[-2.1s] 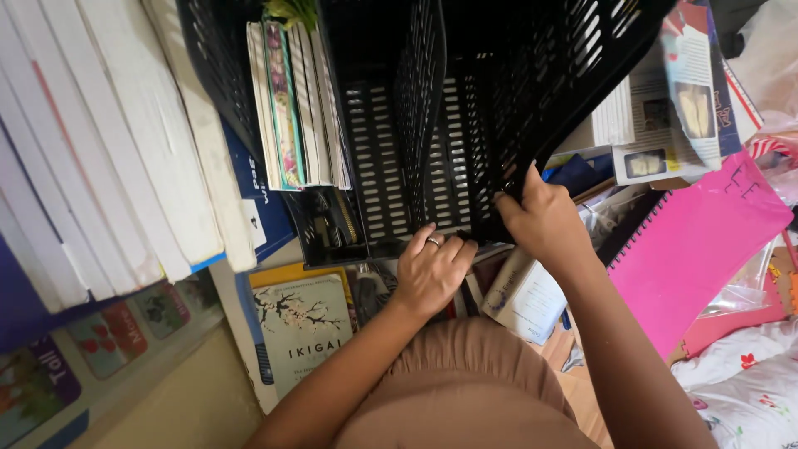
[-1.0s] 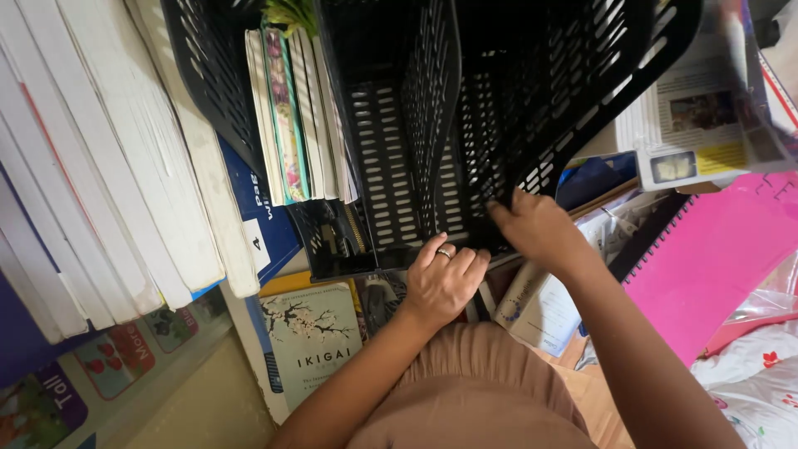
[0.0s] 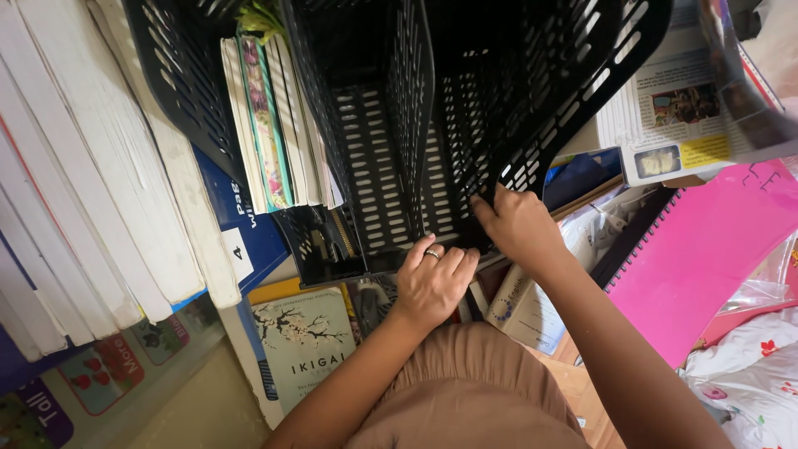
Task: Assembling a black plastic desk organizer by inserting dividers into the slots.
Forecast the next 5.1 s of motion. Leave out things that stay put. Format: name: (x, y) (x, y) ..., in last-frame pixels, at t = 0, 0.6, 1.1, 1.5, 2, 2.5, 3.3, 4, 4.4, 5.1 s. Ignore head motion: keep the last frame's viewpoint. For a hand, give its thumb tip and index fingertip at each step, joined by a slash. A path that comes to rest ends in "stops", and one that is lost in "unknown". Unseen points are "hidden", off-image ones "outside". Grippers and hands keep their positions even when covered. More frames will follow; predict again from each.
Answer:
black perforated plastic divider: (534, 94) (534, 85) (521, 83) (529, 54) (535, 66) (584, 76) (579, 89) (540, 154) (554, 180) (651, 147)
left hand: (467, 257)/(471, 250) (468, 258)/(472, 251) (466, 259)/(470, 256) (474, 258)/(478, 227) (453, 23)/outside outside outside outside outside outside
right hand: (477, 205)/(494, 208) (481, 202)/(499, 206) (486, 205)/(494, 202) (476, 195)/(497, 160) (509, 75)/(549, 8) (572, 90)/(580, 47) (580, 112)/(576, 100) (567, 166)/(569, 133) (583, 201)/(591, 176) (673, 195)/(725, 152)

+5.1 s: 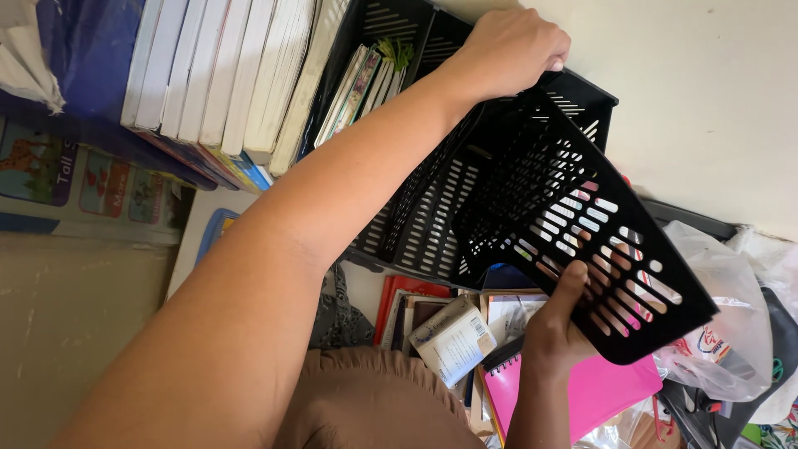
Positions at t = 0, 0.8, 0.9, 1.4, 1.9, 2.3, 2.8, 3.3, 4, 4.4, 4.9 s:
black perforated plastic divider: (576, 231) (598, 225) (599, 226) (604, 230) (606, 234) (609, 234) (643, 198) (637, 120) (578, 136) (571, 137) (536, 172)
left hand: (558, 56)/(552, 64) (554, 60)/(549, 68) (554, 60)/(549, 68) (554, 59)/(549, 67) (552, 61)/(547, 68) (553, 59)/(548, 69) (557, 62)/(551, 70) (557, 66)/(555, 71) (557, 72)/(552, 72) stops
right hand: (579, 264)/(611, 249) (597, 260)/(613, 251) (595, 261)/(618, 251) (596, 262)/(623, 254) (597, 265)/(632, 257) (603, 266)/(619, 261) (659, 226)/(718, 216) (705, 112)/(726, 54) (613, 114)/(718, 61) (679, 31)/(717, 18) (592, 76)/(615, 81)

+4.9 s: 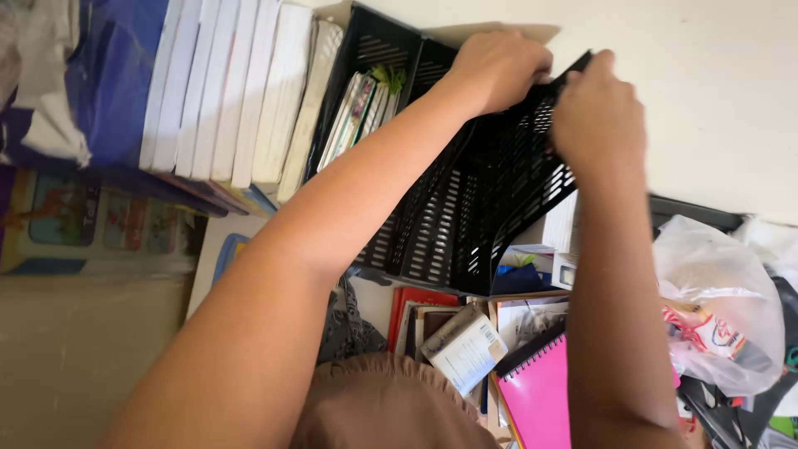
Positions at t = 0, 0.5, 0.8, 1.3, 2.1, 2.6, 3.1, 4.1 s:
black perforated plastic divider: (530, 168) (517, 183) (509, 184) (501, 186) (504, 174) (507, 179) (511, 184) (506, 189)
left hand: (540, 73)/(540, 76) (539, 78)/(536, 79) (537, 74)/(535, 80) (539, 76)/(536, 81) (427, 275)/(416, 269) (436, 218)/(444, 226) (429, 226)/(432, 229) (435, 305)/(431, 288)
right hand: (573, 73)/(596, 76) (547, 95)/(574, 107) (549, 109)/(565, 113) (532, 119)/(549, 122) (442, 260)/(464, 252) (446, 260)/(454, 246) (449, 264)/(447, 253) (450, 269)/(461, 280)

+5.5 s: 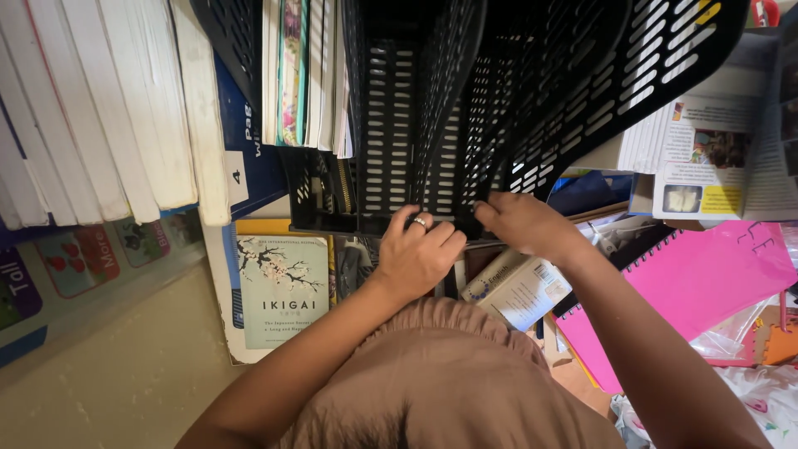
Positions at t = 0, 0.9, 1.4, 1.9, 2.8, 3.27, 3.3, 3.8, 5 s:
black perforated plastic divider: (546, 87) (543, 79) (558, 80) (560, 76) (556, 84) (550, 79) (550, 79) (559, 80) (552, 66)
left hand: (455, 242)/(451, 242) (453, 239)/(450, 242) (452, 242)/(450, 240) (451, 240)/(447, 240) (450, 243)/(448, 242) (449, 244)/(448, 243) (449, 243)/(448, 243) (450, 244)/(450, 242) (467, 189)/(452, 168)
right hand: (489, 223)/(481, 215) (479, 216)/(485, 210) (501, 224)/(493, 216) (497, 216)/(498, 216) (492, 219)/(489, 209) (479, 211)/(496, 201) (480, 212)/(496, 204) (484, 199)/(499, 202) (490, 179)/(500, 181)

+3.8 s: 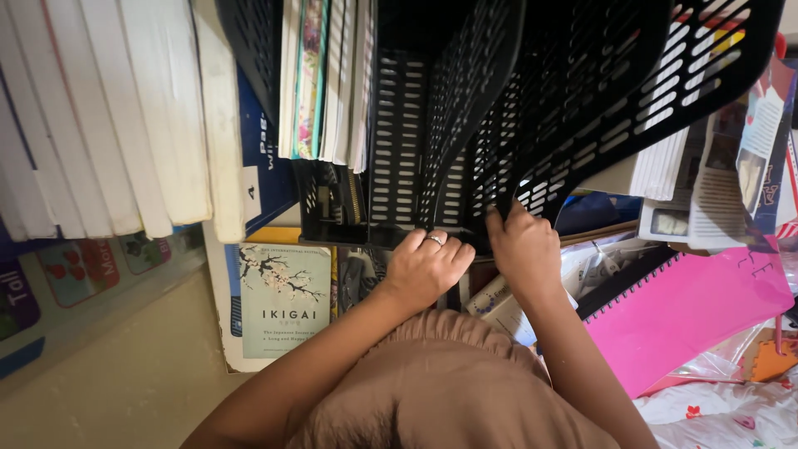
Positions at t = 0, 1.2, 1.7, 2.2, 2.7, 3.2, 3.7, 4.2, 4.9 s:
black perforated plastic divider: (571, 97) (566, 82) (572, 84) (575, 78) (569, 77) (551, 66) (515, 58) (499, 66) (496, 74)
left hand: (459, 254)/(458, 253) (474, 198)/(459, 177) (475, 191)/(485, 198) (476, 184)/(482, 185) (482, 141)/(480, 139) (523, 162)/(507, 142) (486, 200)/(486, 156) (483, 198)/(483, 154) (486, 195)/(488, 159)
right hand: (492, 211)/(507, 214) (499, 190)/(509, 193) (492, 191)/(505, 195) (498, 187)/(518, 198) (497, 184)/(513, 189) (497, 195)/(504, 187) (547, 210)/(561, 209) (557, 213)/(568, 206) (559, 216)/(582, 201)

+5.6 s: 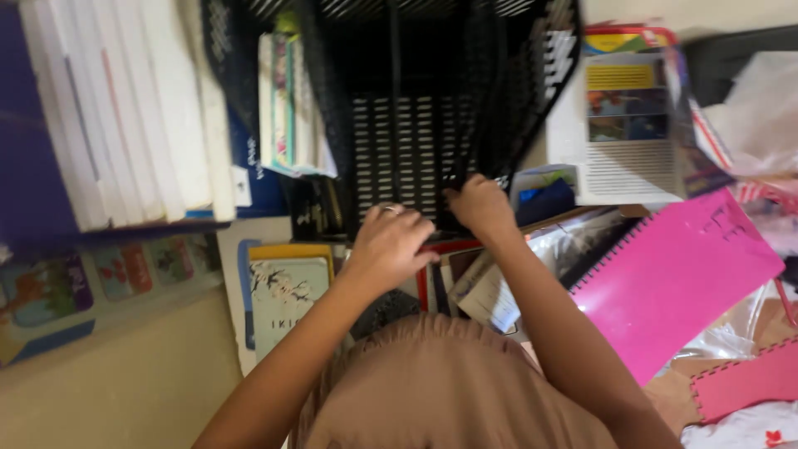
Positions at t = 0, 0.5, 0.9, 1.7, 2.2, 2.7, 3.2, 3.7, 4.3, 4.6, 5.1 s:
black perforated plastic divider: (474, 94) (474, 89) (505, 81) (464, 98) stops
black perforated plastic divider: (395, 100) (395, 100) (395, 100) (395, 100) (395, 100) (402, 97) (431, 112) (432, 117) (419, 104) (412, 107) (420, 104)
left hand: (432, 248)/(426, 235) (417, 247)/(420, 249) (421, 241)/(428, 239) (432, 256)/(430, 247) (438, 261)/(434, 244) outside outside outside outside outside outside
right hand: (444, 192)/(479, 184) (447, 182)/(474, 187) (460, 179)/(497, 178) unknown

